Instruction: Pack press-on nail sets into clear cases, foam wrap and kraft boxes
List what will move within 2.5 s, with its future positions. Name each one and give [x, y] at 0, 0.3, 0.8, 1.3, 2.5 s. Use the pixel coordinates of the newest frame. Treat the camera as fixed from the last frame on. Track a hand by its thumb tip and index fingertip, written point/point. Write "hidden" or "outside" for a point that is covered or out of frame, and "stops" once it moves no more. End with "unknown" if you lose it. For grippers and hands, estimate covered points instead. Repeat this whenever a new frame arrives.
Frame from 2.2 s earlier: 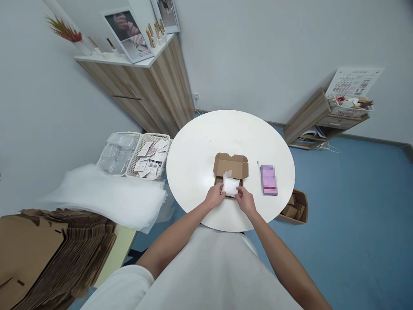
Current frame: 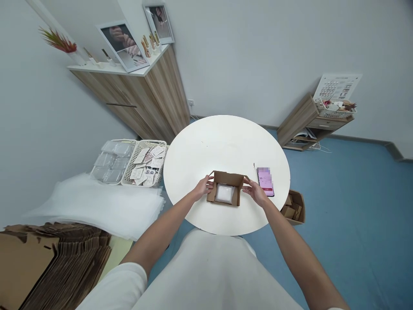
brown kraft mailer box: [225, 188] [225, 194] [226, 197] [225, 198] [227, 192]
left hand: [208, 175]/[214, 179] [209, 179]/[215, 184] [215, 194]/[210, 185] [213, 198]/[211, 190] [217, 192]/[216, 186]
right hand: [249, 183]/[242, 178] [252, 184]/[242, 185] [240, 197]/[240, 189] [238, 199]/[240, 192] [243, 190]/[242, 186]

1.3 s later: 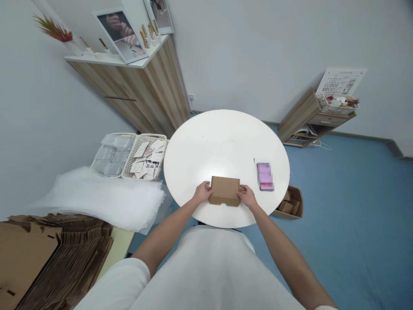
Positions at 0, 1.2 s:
right hand: [238, 193]/[239, 186] [243, 184]/[242, 180]

